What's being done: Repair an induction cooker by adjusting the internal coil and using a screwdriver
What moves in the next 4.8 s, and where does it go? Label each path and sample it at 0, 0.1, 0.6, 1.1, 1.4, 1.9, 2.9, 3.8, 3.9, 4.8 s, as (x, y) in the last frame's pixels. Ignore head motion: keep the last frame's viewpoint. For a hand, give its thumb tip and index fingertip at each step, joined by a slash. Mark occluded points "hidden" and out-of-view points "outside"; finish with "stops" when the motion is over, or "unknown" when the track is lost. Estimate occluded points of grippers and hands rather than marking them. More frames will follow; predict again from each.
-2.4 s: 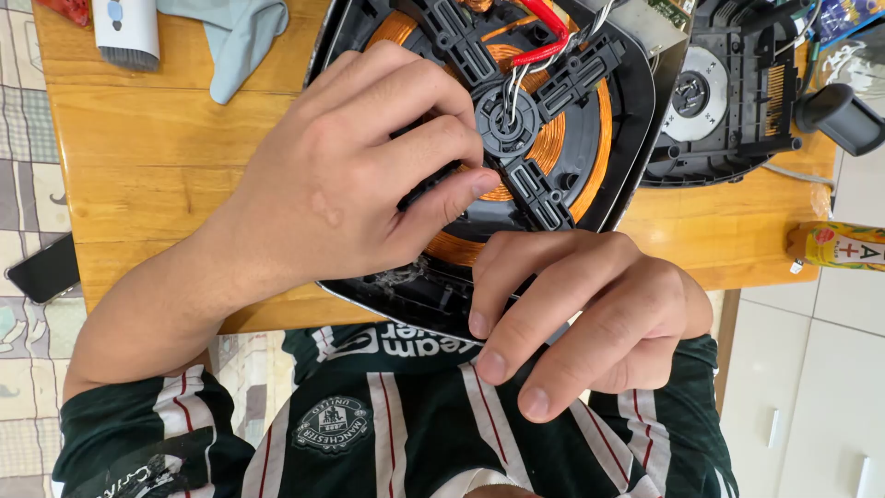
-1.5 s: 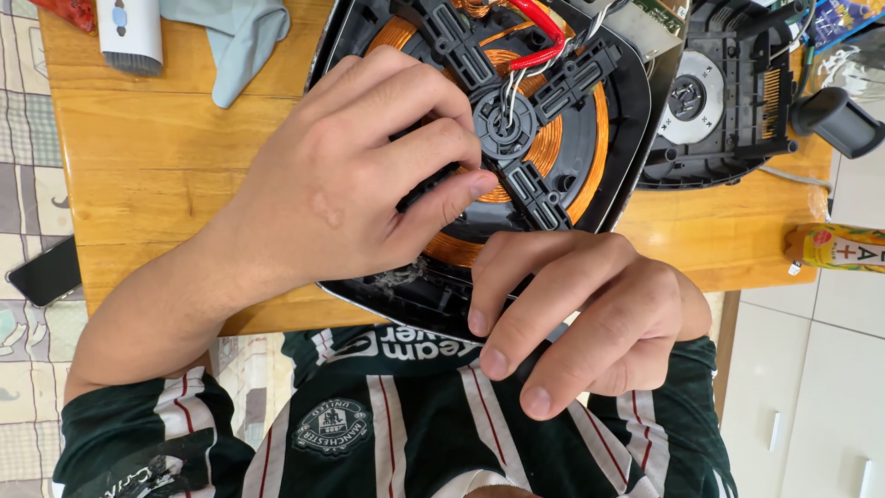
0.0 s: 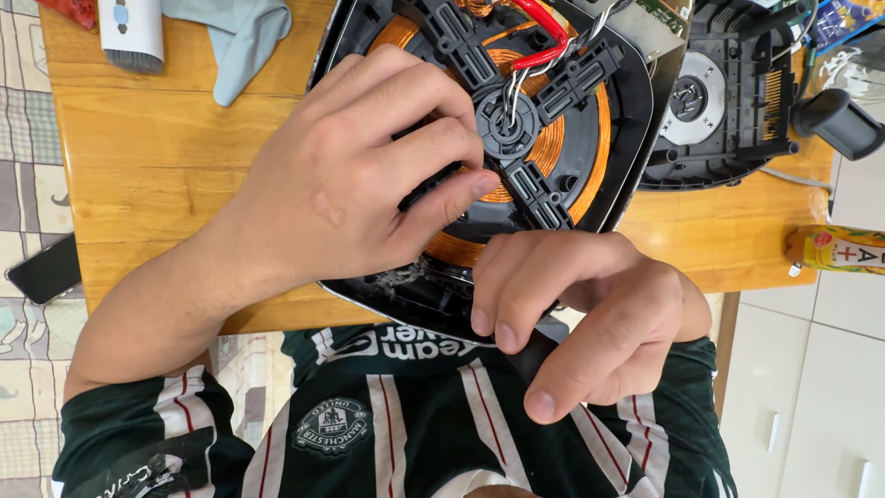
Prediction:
right hand: (591, 392)/(537, 409) (583, 378)/(533, 408) (598, 358)/(539, 401) (574, 384)/(534, 405) (590, 361)/(532, 406) (567, 397)/(540, 411) (573, 381)/(533, 406) (576, 370)/(531, 408) (584, 363)/(533, 406) (585, 356)/(535, 406)

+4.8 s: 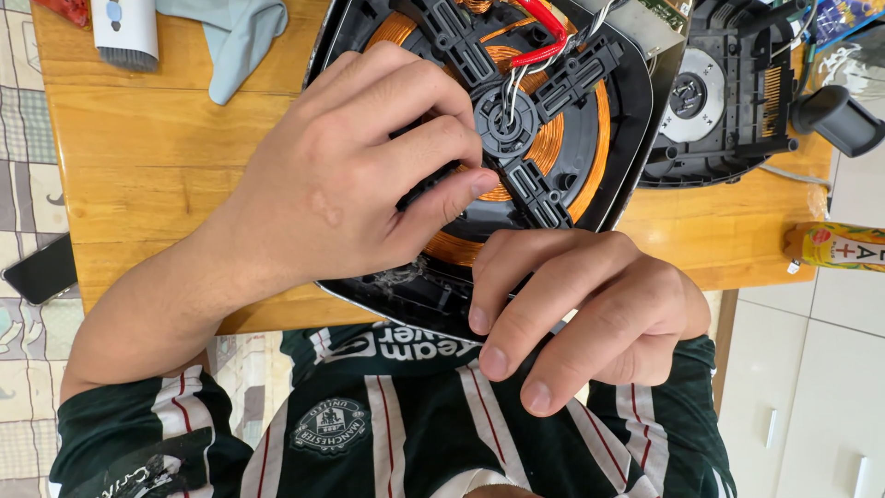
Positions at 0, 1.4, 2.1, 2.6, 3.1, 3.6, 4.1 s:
right hand: (585, 356)/(535, 406) (580, 354)/(531, 405) (576, 375)/(529, 410) (574, 396)/(535, 410) (586, 371)/(530, 409) (583, 360)/(532, 402) (572, 377)/(532, 407)

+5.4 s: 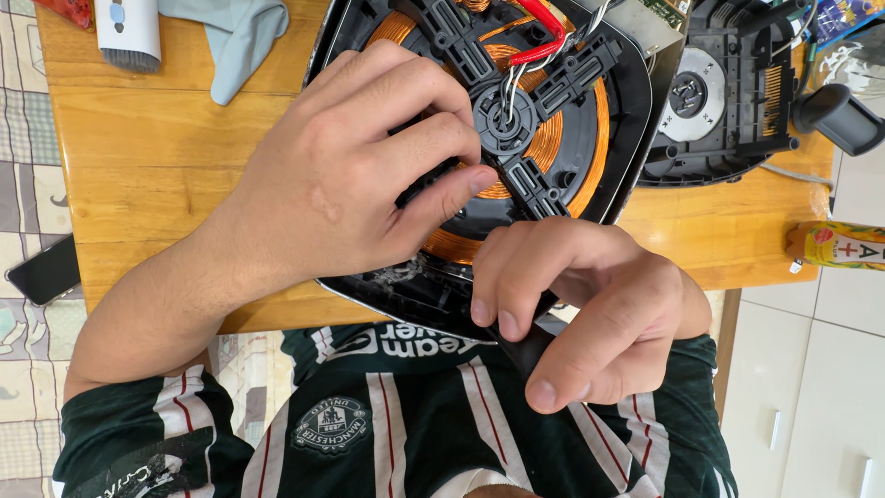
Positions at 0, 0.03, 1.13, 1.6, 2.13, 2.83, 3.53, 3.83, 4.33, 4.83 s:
black-handled screwdriver: (526, 350) (525, 350) (525, 358) (530, 355) (525, 363) (525, 368) (531, 363) stops
right hand: (576, 389)/(540, 400) (576, 391)/(541, 400) (578, 359)/(540, 393) (578, 387)/(546, 402) (580, 367)/(539, 404) (575, 381)/(536, 407) (596, 376)/(541, 408) (560, 398)/(543, 406) (585, 383)/(543, 409) (554, 394)/(540, 394)

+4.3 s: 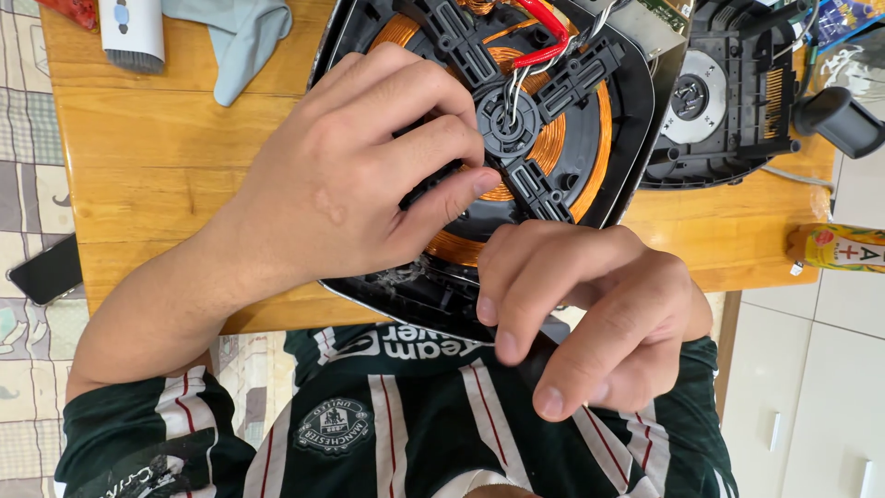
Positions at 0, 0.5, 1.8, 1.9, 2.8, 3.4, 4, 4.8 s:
right hand: (589, 383)/(547, 409) (558, 394)/(544, 394) (569, 389)/(543, 403) (579, 372)/(535, 400) (565, 394)/(554, 400) (597, 367)/(546, 400) (597, 363)/(545, 397) (580, 371)/(538, 396)

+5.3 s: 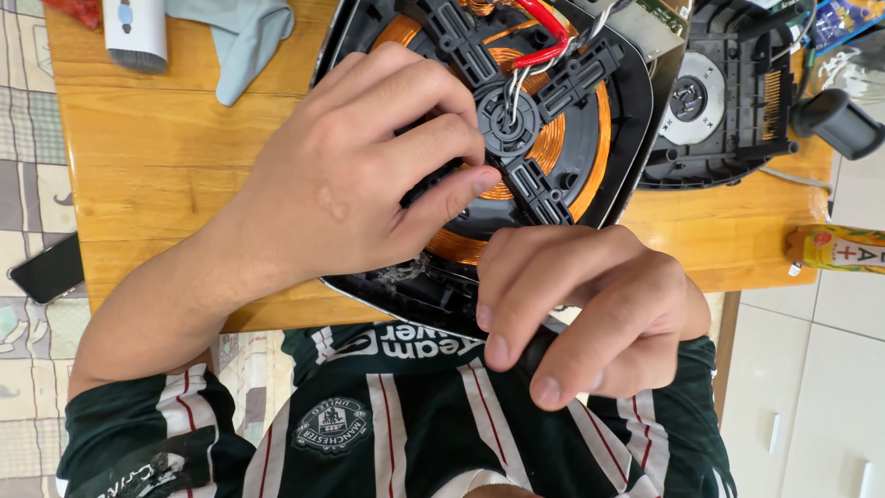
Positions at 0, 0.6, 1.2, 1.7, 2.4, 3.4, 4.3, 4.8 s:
right hand: (587, 376)/(540, 402) (575, 377)/(536, 404) (563, 390)/(553, 395) (591, 370)/(546, 403) (572, 378)/(544, 398) (577, 374)/(548, 390) (582, 365)/(552, 386) (574, 391)/(565, 395)

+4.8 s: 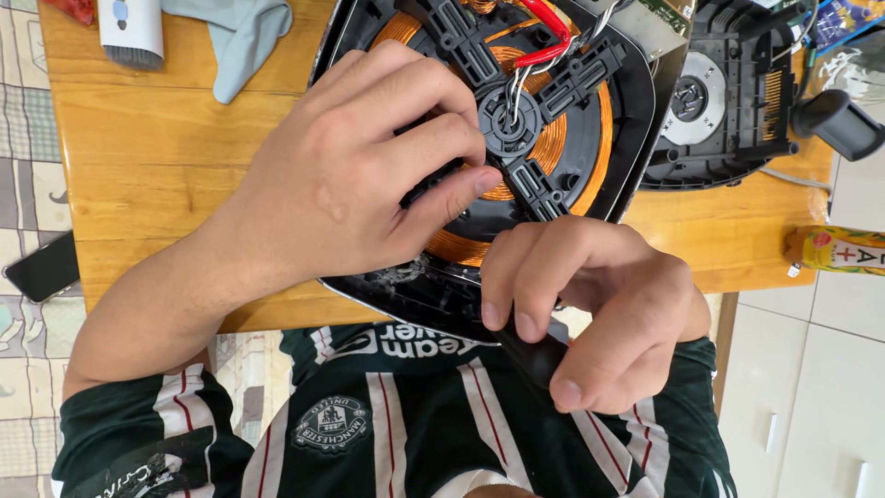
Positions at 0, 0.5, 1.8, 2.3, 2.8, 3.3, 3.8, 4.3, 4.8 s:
right hand: (578, 394)/(568, 398) (589, 376)/(552, 405) (572, 391)/(557, 397) (569, 397)/(563, 399) (590, 371)/(559, 392) (575, 393)/(566, 389) (583, 393)/(566, 394) (582, 376)/(548, 392) (570, 400)/(562, 396)

